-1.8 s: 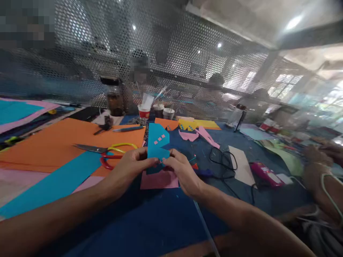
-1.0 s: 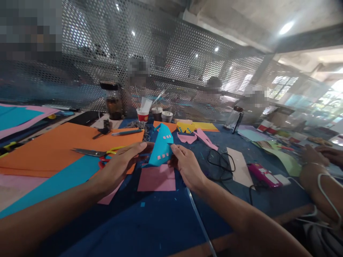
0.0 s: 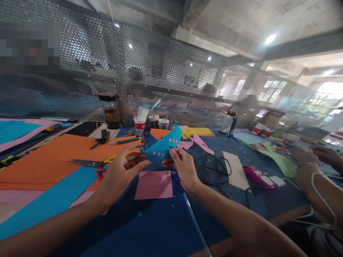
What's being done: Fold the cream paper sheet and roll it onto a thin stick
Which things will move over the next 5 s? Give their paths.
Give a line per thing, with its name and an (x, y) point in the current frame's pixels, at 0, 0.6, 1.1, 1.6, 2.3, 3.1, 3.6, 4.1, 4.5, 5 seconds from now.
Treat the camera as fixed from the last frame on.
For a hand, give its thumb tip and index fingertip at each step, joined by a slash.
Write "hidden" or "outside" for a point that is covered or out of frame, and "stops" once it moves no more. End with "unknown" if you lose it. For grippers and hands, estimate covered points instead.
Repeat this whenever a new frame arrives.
blue paper glasses with pink squares: (164, 145) (153, 142) (158, 150) (155, 152) (155, 154) (155, 153) (156, 151) (152, 153) stops
left hand: (152, 158)/(142, 145) (141, 149)/(136, 143) (145, 155)/(142, 145) (145, 157)/(142, 147) (144, 159)/(140, 150) (147, 162)/(143, 146) (149, 162)/(141, 156) (152, 166)/(143, 167) stops
right hand: (168, 148)/(168, 154) (168, 150)/(168, 151) (174, 145)/(175, 149) (172, 147)/(172, 151) (171, 148)/(171, 152) (171, 147)/(172, 152) (173, 146)/(173, 150) (169, 148)/(169, 152) stops

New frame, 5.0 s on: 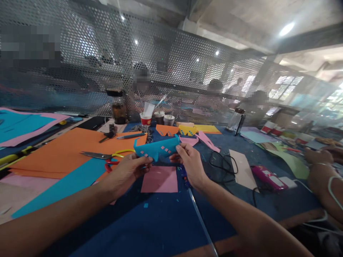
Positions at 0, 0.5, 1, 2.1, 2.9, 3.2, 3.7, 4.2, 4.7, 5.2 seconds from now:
left hand: (158, 160)/(148, 160) (159, 161)/(147, 161) (159, 162)/(148, 161) (157, 160)/(151, 159) (156, 157)/(147, 160) (151, 147)/(149, 154) (147, 145)/(145, 151) (149, 146)/(144, 152) (151, 150)/(143, 153) (150, 151)/(144, 152)
right hand: (174, 144)/(174, 149) (174, 144)/(174, 149) (174, 144)/(174, 149) (176, 143)/(175, 148) (176, 143)/(175, 148) (177, 143)/(177, 147) (177, 142)/(177, 150) (178, 143)/(180, 139) stops

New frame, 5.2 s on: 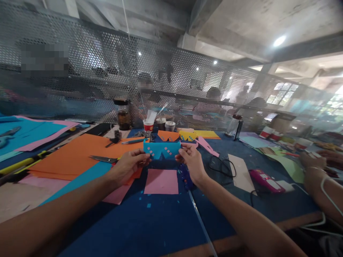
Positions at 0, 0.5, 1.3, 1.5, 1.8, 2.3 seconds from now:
right hand: (178, 148)/(181, 146) (177, 149)/(180, 146) (169, 157)/(175, 139) (169, 156)/(174, 140) (171, 154)/(173, 141) (178, 147)/(174, 143)

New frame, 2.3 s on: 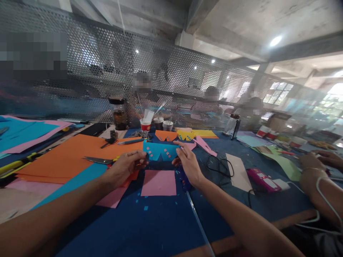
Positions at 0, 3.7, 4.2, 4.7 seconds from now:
blue paper glasses with pink squares: (161, 151) (166, 139) stops
right hand: (175, 148)/(172, 143) (172, 136)/(174, 136) (172, 135)/(174, 134) (174, 132)/(176, 131)

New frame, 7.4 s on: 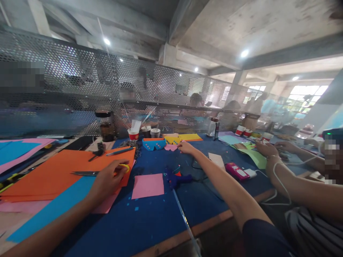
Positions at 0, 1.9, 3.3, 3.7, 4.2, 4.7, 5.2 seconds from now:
pink paper glasses: (174, 147) hidden (193, 140) (188, 134) (187, 139) stops

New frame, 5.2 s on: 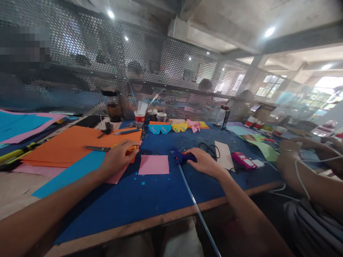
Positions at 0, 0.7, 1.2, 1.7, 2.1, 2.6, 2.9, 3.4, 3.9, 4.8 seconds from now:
blue-gray utility knife: (127, 132) (127, 132) (127, 132) (127, 132) (127, 132) (127, 129) (116, 123) hidden hidden hidden
left hand: (139, 149)/(140, 146) (143, 154)/(140, 156) (139, 147)/(137, 149) (125, 142)/(123, 137) (116, 138)/(114, 132) (122, 134)/(121, 129) (118, 130)/(117, 124) (120, 128)/(119, 123) (118, 140)/(116, 139) (117, 143)/(120, 144)
right hand: (189, 160)/(184, 155) (190, 151)/(187, 151) (193, 149)/(190, 149) (192, 148)/(190, 148) (190, 150)/(187, 152) (187, 154)/(184, 156) (186, 154)/(183, 157) (186, 154)/(184, 157) (187, 160)/(183, 156) (166, 130)/(164, 128)

